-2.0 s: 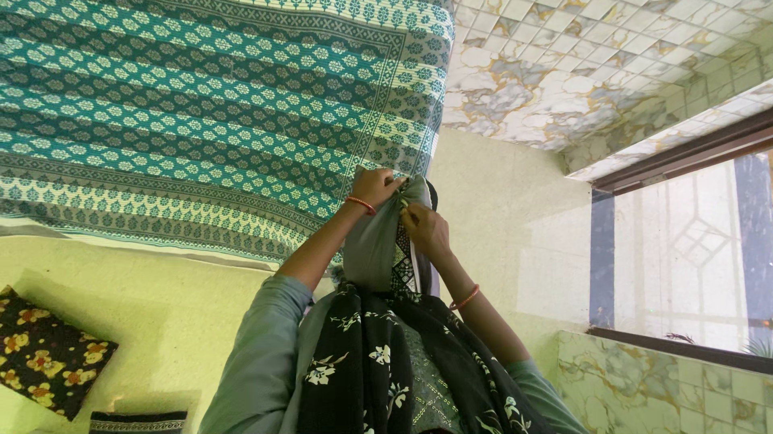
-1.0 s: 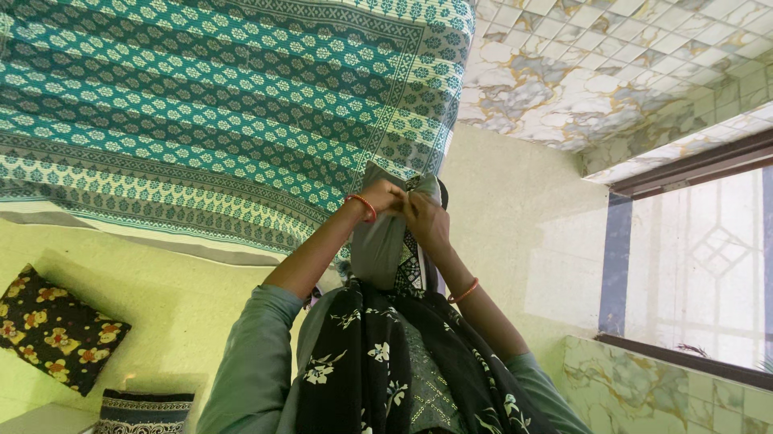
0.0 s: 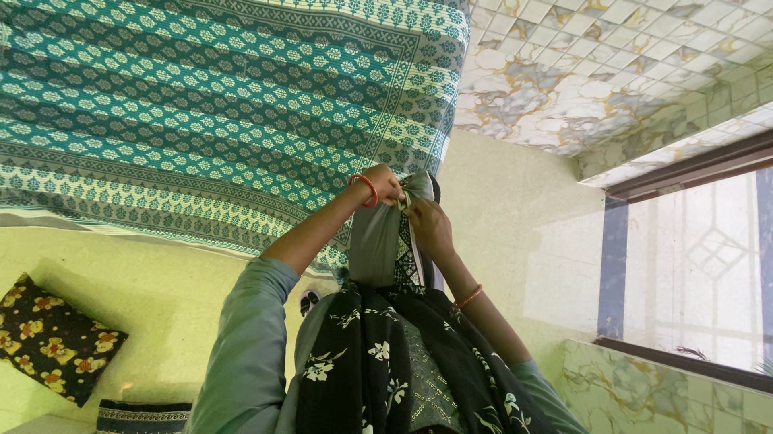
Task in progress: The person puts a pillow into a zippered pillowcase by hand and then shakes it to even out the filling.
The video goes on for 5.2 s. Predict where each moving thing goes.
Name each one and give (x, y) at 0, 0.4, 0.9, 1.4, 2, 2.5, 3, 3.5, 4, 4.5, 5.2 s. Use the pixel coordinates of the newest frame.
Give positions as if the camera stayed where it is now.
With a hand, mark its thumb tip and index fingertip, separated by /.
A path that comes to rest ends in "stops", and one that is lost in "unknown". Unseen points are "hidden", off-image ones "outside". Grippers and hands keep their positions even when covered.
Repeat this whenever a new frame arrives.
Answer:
right hand: (405, 211)/(412, 208) (404, 209)/(406, 206) (411, 203)/(411, 197) (404, 188)/(404, 186) (402, 193)/(400, 186) (399, 197)/(399, 191) (397, 198)/(399, 193) (406, 200)/(406, 196) (408, 203)/(410, 197) (409, 205)/(413, 201) (407, 211)/(411, 208)

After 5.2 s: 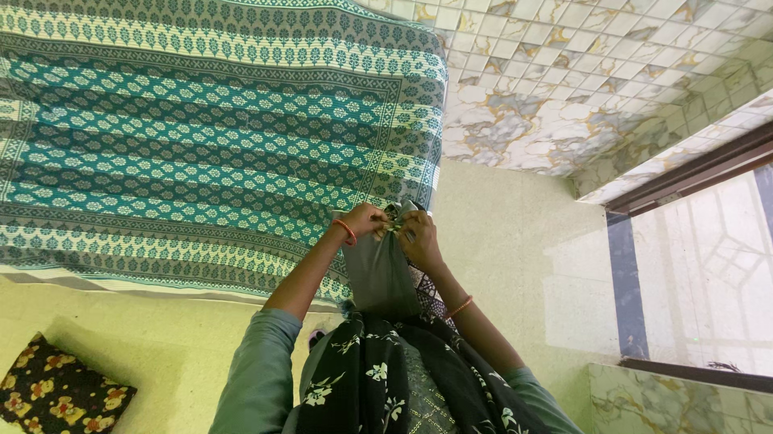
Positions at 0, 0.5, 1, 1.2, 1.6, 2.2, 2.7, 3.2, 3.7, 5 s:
left hand: (386, 226)/(387, 227) (382, 232)/(385, 233) (379, 230)/(383, 231) (379, 228)/(383, 228) (379, 223)/(383, 217) (361, 201)/(361, 199) (378, 212)/(378, 206) (395, 223)/(379, 228) (392, 228)/(382, 231) (372, 225)/(369, 240)
right hand: (398, 235)/(402, 232) (390, 241)/(396, 236) (390, 237)/(391, 230) (385, 235)/(389, 226) (389, 235)/(387, 226) (389, 236)/(390, 232) (389, 247)/(394, 243) (389, 250)/(395, 247) (390, 250)/(396, 246) (401, 262)/(420, 249)

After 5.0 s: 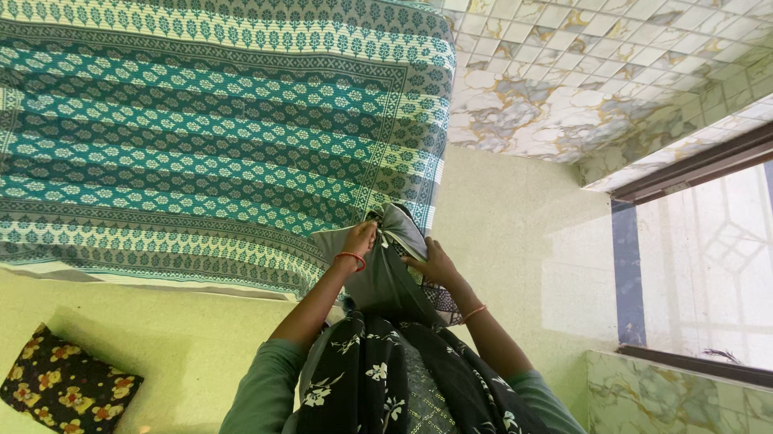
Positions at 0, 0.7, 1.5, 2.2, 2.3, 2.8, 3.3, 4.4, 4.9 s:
patterned pillow in gray pillowcase: (389, 270) (387, 252) (399, 236) (379, 191) (379, 189) (380, 185) (379, 180) (374, 204) (378, 199)
left hand: (374, 221)/(372, 237) (332, 232)/(338, 240) (319, 230)/(345, 225) (311, 226)/(336, 216) (312, 225)/(337, 215) (315, 224)/(338, 214) (318, 221)/(339, 212) (317, 233)/(334, 227) (324, 230)/(338, 225)
right hand: (404, 259)/(424, 245) (411, 244)/(413, 240) (479, 222)/(468, 217) (460, 267)/(465, 207) (448, 266)/(460, 213) (467, 226)/(488, 212) (479, 232)/(480, 219) (471, 235)/(488, 228) (477, 241)/(490, 234)

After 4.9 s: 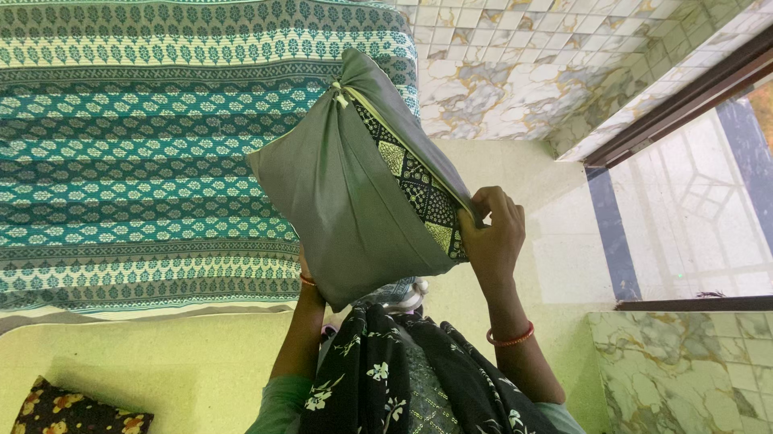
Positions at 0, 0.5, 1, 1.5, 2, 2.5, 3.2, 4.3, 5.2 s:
patterned pillow in gray pillowcase: (361, 187) (369, 186) (367, 184) (370, 173) (407, 211) (407, 252) (391, 249) stops
left hand: (313, 228)/(327, 221) (330, 213)/(343, 209) (331, 212)/(343, 210) (336, 231)/(346, 231) (387, 262)/(390, 259) (368, 223)/(348, 201) (403, 240)/(397, 210) (386, 217)/(378, 212) (383, 215)/(368, 216)
right hand: (463, 210)/(475, 201) (457, 211)/(453, 216) (440, 267)/(445, 231) (481, 201)/(488, 210) (451, 211)/(469, 221) (433, 222)/(444, 226) (408, 219)/(417, 215) (406, 227)/(418, 205) (395, 232)/(401, 213)

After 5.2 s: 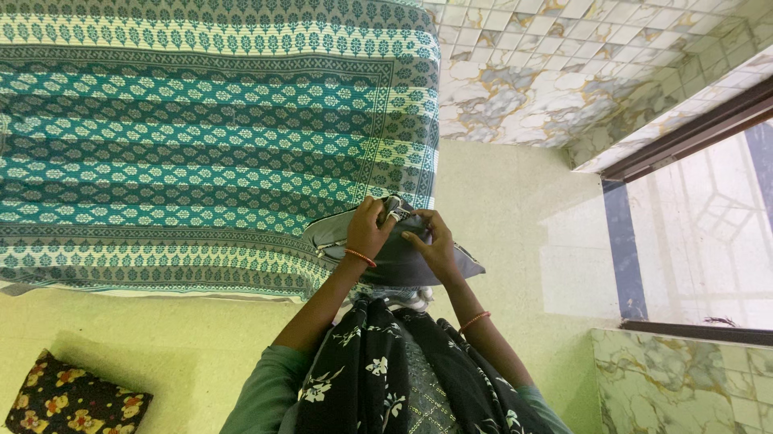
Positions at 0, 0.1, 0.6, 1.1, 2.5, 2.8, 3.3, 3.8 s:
left hand: (394, 215)/(379, 214) (393, 214)/(379, 213) (400, 217)/(386, 216) (405, 225)/(396, 219) (396, 215)/(398, 211) (395, 214)/(395, 209) (403, 224)/(403, 217) (396, 227)/(394, 219)
right hand: (405, 233)/(413, 214) (410, 235)/(409, 221) (412, 227)/(411, 215) (408, 223)/(418, 204) (420, 228)/(426, 216) (432, 223)/(430, 216) (420, 212)/(415, 209) (399, 230)/(402, 213)

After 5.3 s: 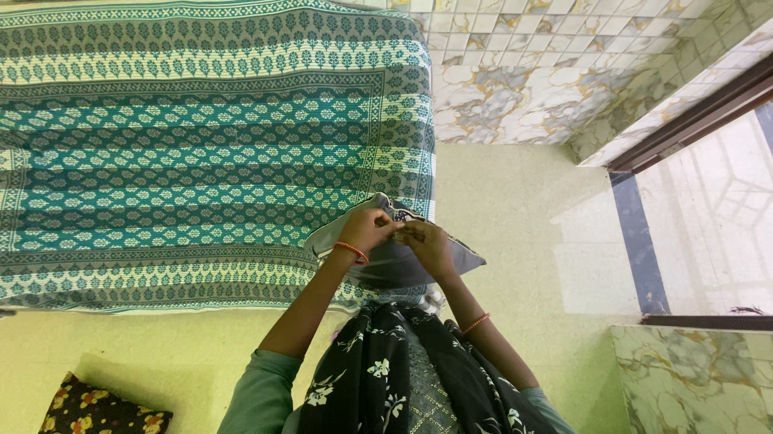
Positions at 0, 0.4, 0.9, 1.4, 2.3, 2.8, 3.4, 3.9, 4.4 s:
left hand: (402, 225)/(389, 227) (401, 232)/(385, 228) (399, 223)/(388, 222) (396, 220)/(386, 219) (386, 222)/(390, 222) (374, 226)/(374, 224) (374, 231)/(373, 219) (354, 237)/(355, 232) (375, 232)/(374, 237)
right hand: (402, 237)/(400, 227) (398, 238)/(395, 228) (400, 236)/(408, 224) (397, 238)/(397, 233) (391, 235)/(399, 234) (382, 243)/(381, 235) (379, 244)/(381, 239) (377, 243)/(377, 236) (384, 240)/(383, 233)

